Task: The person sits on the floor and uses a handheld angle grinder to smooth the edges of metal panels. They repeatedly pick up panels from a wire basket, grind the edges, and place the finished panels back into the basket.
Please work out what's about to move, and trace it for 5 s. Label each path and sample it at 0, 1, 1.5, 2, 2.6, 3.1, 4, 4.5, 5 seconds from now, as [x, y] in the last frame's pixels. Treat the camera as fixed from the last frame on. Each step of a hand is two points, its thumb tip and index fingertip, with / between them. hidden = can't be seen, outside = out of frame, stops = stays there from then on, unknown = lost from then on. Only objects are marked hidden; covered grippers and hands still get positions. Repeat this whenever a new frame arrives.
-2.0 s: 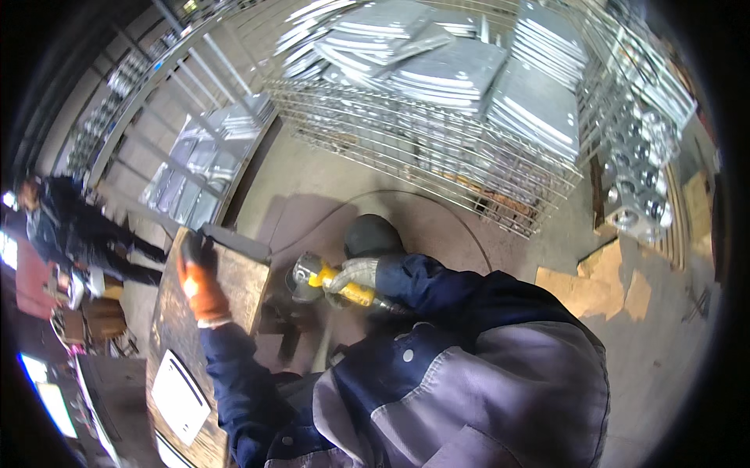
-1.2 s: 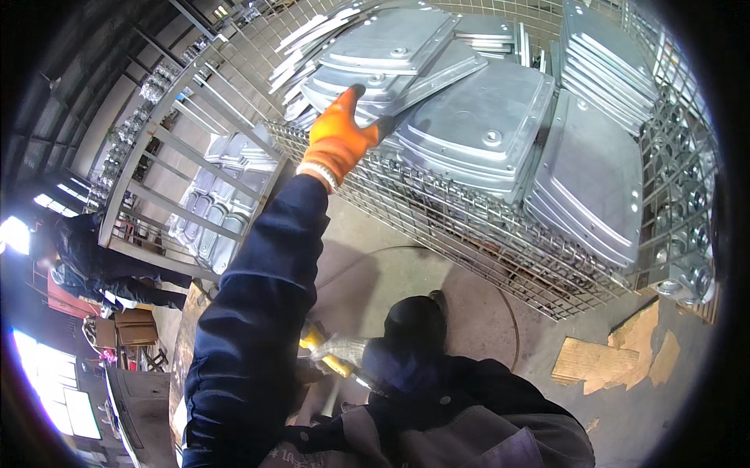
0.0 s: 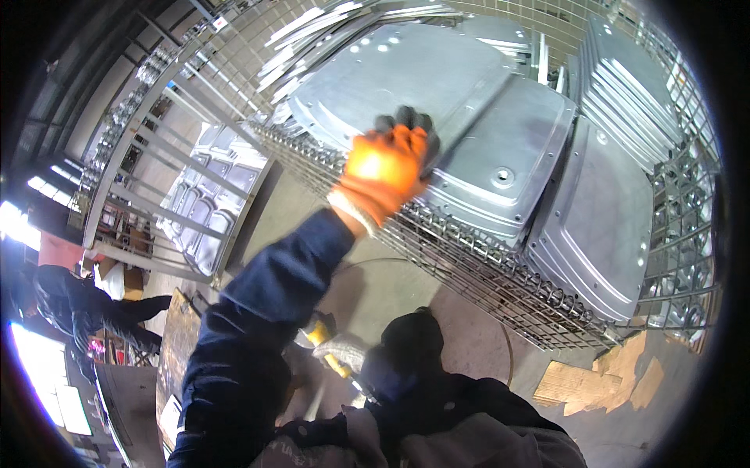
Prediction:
yellow angle grinder: [328, 347] [328, 337] [328, 332] [284, 398] [269, 444] [267, 461] [267, 436] [267, 419] [272, 386]
gray metal panel: [393, 91] [414, 206] [199, 372] [229, 392] [230, 399] stops
left hand: [415, 174]/[416, 131] [290, 234]/[335, 207] [183, 424]/[184, 407] [248, 435]/[238, 427] outside/[283, 456] outside/[276, 460] [269, 449]/[279, 436] [268, 436]/[278, 422] [260, 406]/[276, 397]
right hand: [313, 353]/[318, 356] [313, 338]/[316, 339] [316, 330]/[320, 329] [284, 401]/[279, 395] [278, 456]/[276, 446] [280, 467]/[276, 458] [287, 446]/[278, 431] [288, 430]/[279, 412] [286, 392]/[290, 373]

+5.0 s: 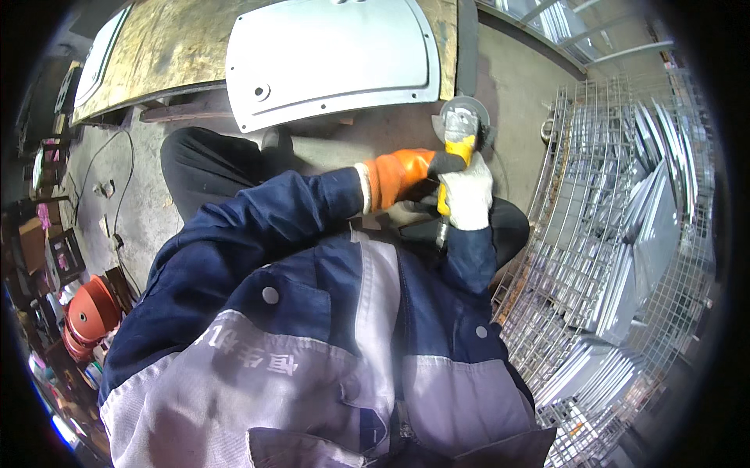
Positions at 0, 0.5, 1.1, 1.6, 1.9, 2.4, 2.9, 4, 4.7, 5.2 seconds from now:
yellow angle grinder: [458, 152] [312, 141] [323, 126] [427, 123] [483, 157] [436, 187] [392, 171] [203, 125] [329, 120] [195, 153]
gray metal panel: [334, 58] [334, 58] [334, 58] [334, 58] [330, 53] [300, 44] [274, 35] [239, 54] stops
left hand: [460, 162]/[463, 172] [331, 202]/[333, 158] [322, 138]/[346, 141] [435, 133]/[443, 154] [332, 100]/[355, 97] [207, 81]/[224, 80] [273, 106]/[279, 97] [185, 141]/[215, 136] [311, 130]/[346, 145] [187, 166]/[211, 150]
right hand: [435, 162]/[456, 156] [324, 164]/[319, 147] [327, 147]/[330, 135] [417, 128]/[417, 118] [476, 161]/[472, 148] [434, 206]/[427, 187] [382, 190]/[385, 169] [205, 132]/[213, 126] [333, 131]/[336, 116] [192, 165]/[204, 153]

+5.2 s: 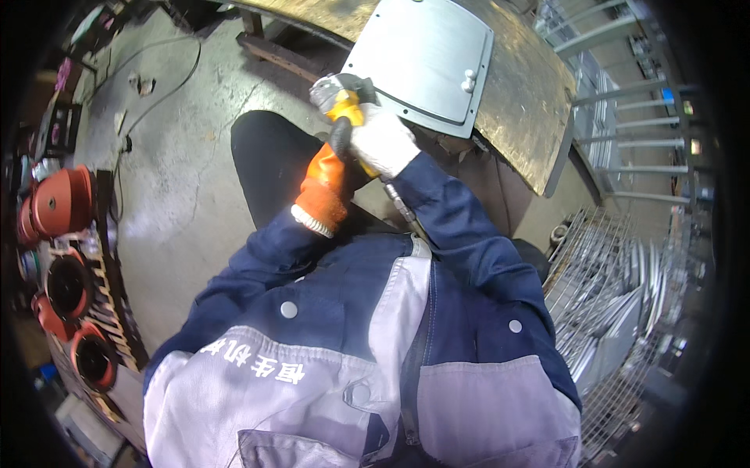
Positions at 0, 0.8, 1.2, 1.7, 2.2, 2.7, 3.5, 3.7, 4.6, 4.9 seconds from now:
yellow angle grinder: [349, 117] [426, 165] [450, 174] [481, 217] [482, 243] [472, 220] [455, 172] [421, 173] [482, 190] [508, 209]
gray metal panel: [422, 61] [422, 61] [422, 61] [426, 58] [427, 81] [450, 95] [450, 95] [450, 95] [450, 95] [445, 86]
left hand: [339, 124]/[366, 125] [431, 182]/[441, 192] [462, 206]/[465, 196] [419, 129]/[431, 118] [384, 98]/[383, 106] [348, 73]/[363, 81] [449, 214]/[461, 209] [427, 229]/[438, 212] [447, 225]/[463, 217] [389, 122]/[395, 120]
right hand: [344, 126]/[350, 122] [425, 184]/[431, 167] [445, 189]/[451, 177] [473, 225]/[473, 216] [483, 258]/[472, 238] [464, 235]/[461, 218] [437, 188]/[445, 172] [412, 198]/[420, 174] [468, 200]/[477, 191] [494, 216]/[499, 209]

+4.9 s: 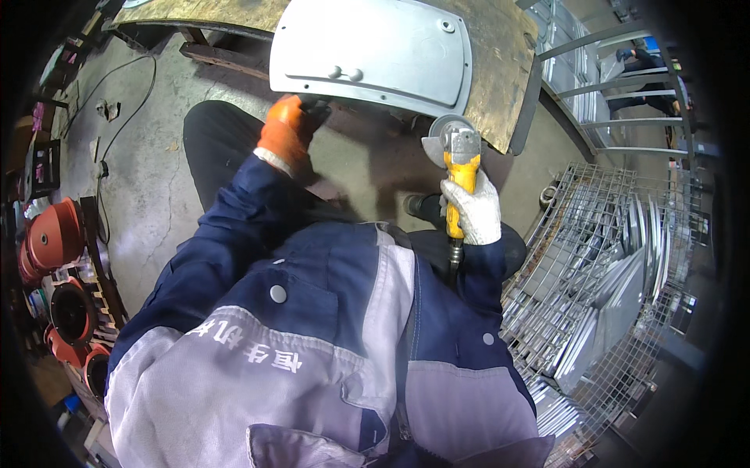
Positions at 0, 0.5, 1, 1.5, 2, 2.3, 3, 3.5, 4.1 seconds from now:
yellow angle grinder: [461, 173] [386, 141] [466, 170] [392, 98] [444, 119] [489, 143] [498, 175] [499, 161] [510, 179]
gray metal panel: [373, 50] [366, 49] [366, 49] [366, 49] [366, 49] [366, 49] [373, 44] [332, 52] [377, 46]
left hand: [313, 101]/[323, 97] [374, 187]/[389, 183] [453, 206]/[464, 204] [412, 137]/[428, 127] [457, 161]/[466, 151] [486, 183]/[496, 181] [391, 112]/[383, 97] [300, 100]/[296, 101] [312, 22]/[308, 36]
right hand: [443, 183]/[450, 174] [372, 164]/[391, 151] [449, 181]/[458, 167] [388, 120]/[389, 109] [435, 137]/[436, 123] [476, 155]/[478, 145] [493, 174]/[489, 161] [493, 160]/[491, 150] [514, 196]/[500, 165]

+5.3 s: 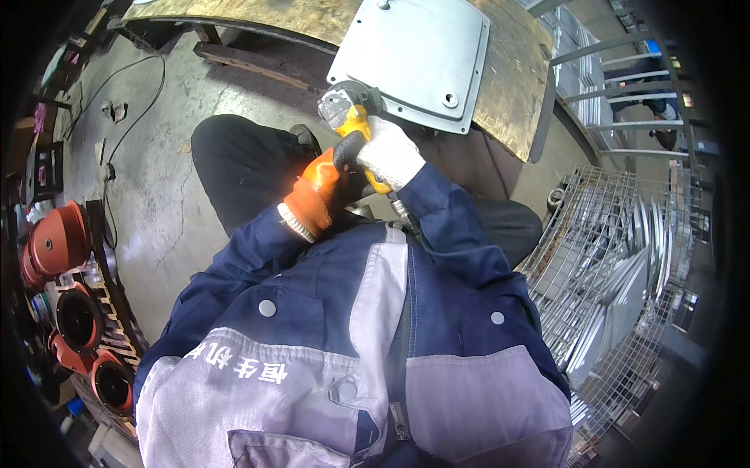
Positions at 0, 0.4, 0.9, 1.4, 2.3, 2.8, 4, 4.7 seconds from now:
yellow angle grinder: [355, 129] [400, 156] [451, 173] [458, 159] [428, 135] [470, 163] [469, 212] [462, 205]
gray metal panel: [412, 58] [412, 58] [412, 58] [412, 58] [412, 58] [412, 58] [377, 55] [395, 19]
left hand: [351, 140]/[373, 142] [405, 205]/[415, 179] [455, 189]/[458, 199] [472, 169]/[468, 186] [434, 129]/[446, 148] [479, 159]/[482, 180] [299, 68]/[319, 75] [291, 31]/[315, 27]
right hand: [351, 148]/[355, 136] [391, 178]/[399, 158] [435, 191]/[441, 170] [448, 182]/[444, 154] [424, 150]/[414, 135] [466, 176]/[460, 158] [455, 232]/[457, 210] [463, 212]/[451, 204]

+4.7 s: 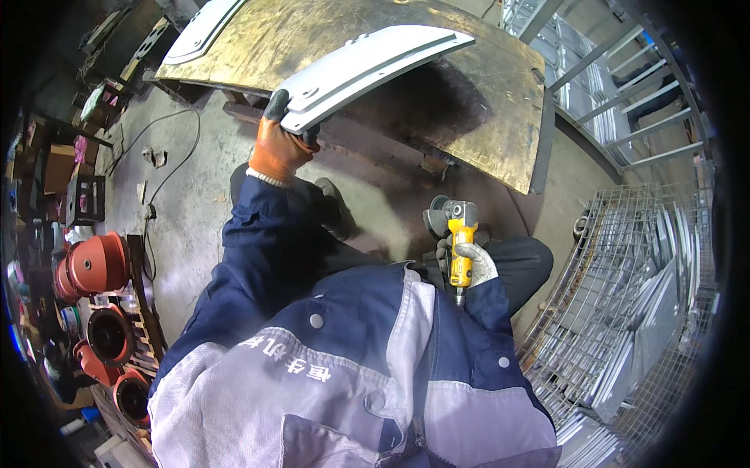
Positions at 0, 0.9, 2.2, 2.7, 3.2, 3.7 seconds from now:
yellow angle grinder: [461, 240] [450, 244] [498, 266] [510, 264] [495, 268] [481, 271]
gray metal panel: [369, 70] [310, 15] [333, 13] stops
gray metal panel: hidden [656, 327] [656, 327] [666, 324] [662, 341] [642, 227]
left hand: [283, 94]/[304, 88] [289, 37]/[300, 41] [657, 272]/[649, 276] [668, 299]/[658, 309] [652, 338]/[656, 336] [609, 189]/[611, 191]
right hand: [460, 246]/[451, 240] [440, 247]/[437, 243] [484, 277]/[477, 276] [493, 279]/[487, 279] [493, 276]/[487, 277] [470, 275]/[467, 275]

